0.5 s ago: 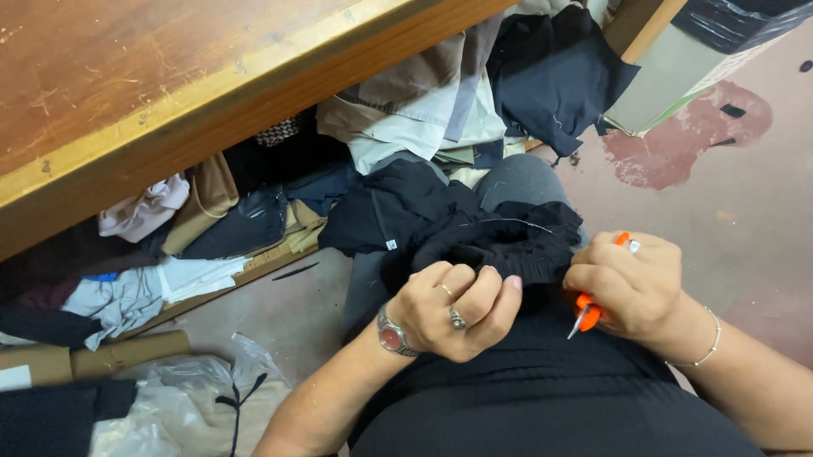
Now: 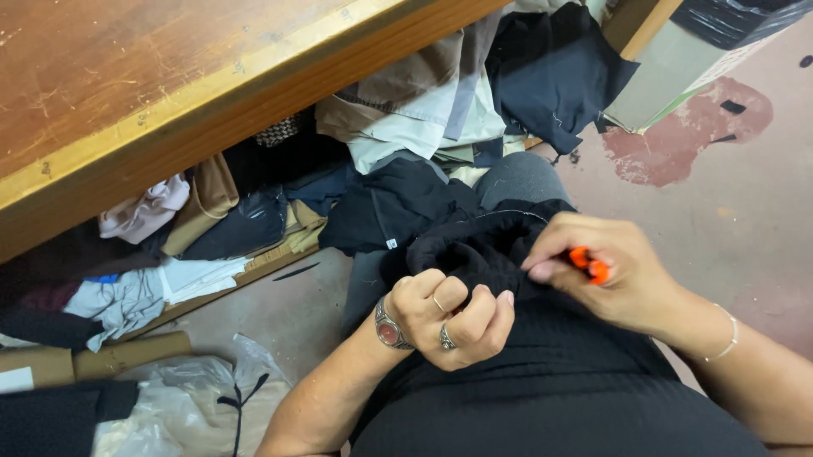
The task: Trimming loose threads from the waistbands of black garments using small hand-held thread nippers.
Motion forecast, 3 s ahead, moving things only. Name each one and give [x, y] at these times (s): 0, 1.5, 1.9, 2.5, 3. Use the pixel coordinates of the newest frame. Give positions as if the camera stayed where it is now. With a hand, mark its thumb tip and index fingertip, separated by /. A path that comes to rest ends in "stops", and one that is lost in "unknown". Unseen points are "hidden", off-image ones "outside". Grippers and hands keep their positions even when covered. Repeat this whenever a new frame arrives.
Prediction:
black garment with elastic waistband: [485, 249] [486, 250] [491, 250] [524, 235] [519, 240]
orange thread nippers: [588, 264] [603, 246] [624, 230] [654, 209] [611, 232]
left hand: [496, 304]/[506, 301] [500, 330]/[505, 316] [496, 321]/[502, 312] [504, 269]/[495, 279] [503, 254]/[483, 291]
right hand: [532, 266]/[533, 271] [553, 254]/[556, 264] unknown

